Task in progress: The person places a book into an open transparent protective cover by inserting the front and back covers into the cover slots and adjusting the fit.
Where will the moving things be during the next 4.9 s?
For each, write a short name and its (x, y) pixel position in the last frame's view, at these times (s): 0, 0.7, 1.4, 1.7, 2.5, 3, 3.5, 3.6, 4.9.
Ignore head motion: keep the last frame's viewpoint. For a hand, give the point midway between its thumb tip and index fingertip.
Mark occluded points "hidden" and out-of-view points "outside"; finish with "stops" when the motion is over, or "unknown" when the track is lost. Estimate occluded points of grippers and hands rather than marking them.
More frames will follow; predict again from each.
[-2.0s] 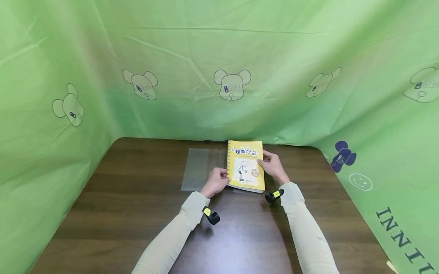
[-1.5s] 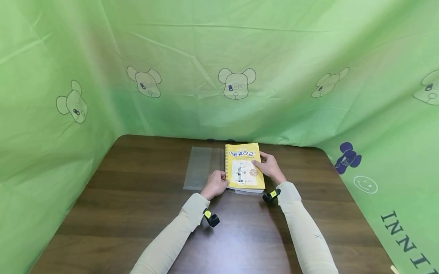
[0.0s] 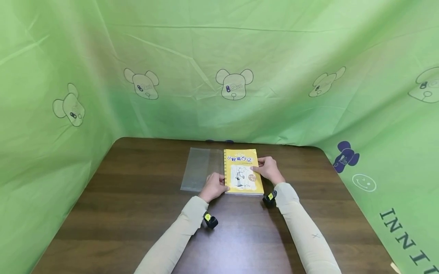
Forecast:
transparent plastic book cover: (219, 169) (219, 169) (219, 171) (219, 171) (218, 172) (213, 172) (208, 172) (208, 172) hidden
left hand: (233, 188) (232, 190) (228, 173) (213, 169) (208, 172) unknown
right hand: (259, 165) (259, 165) (259, 159) (257, 152) (225, 157) (220, 165) (219, 167) (219, 167) (220, 172)

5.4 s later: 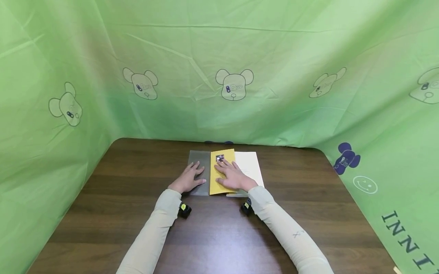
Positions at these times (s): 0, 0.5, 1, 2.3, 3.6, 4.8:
transparent plastic book cover: hidden hidden hidden (205, 173) (204, 174) (196, 170)

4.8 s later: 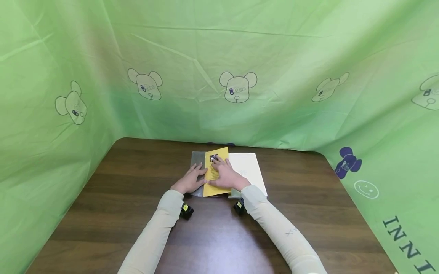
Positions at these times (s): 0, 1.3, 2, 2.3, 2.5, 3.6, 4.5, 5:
yellow paperback book: (233, 174) (233, 174) (232, 174) (232, 174) (231, 174) (227, 174) stops
transparent plastic book cover: (198, 170) (198, 169) (198, 168) (197, 167) (197, 165) hidden (192, 163) (192, 162)
right hand: (213, 174) (233, 174) (233, 174) (232, 174) (231, 174) (225, 176) (221, 177) unknown

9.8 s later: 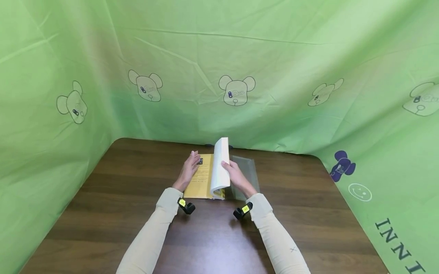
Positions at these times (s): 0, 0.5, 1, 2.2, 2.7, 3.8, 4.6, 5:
left hand: (199, 152) (194, 152) (194, 152) (195, 152) (192, 154) (193, 156) (222, 158) (226, 156)

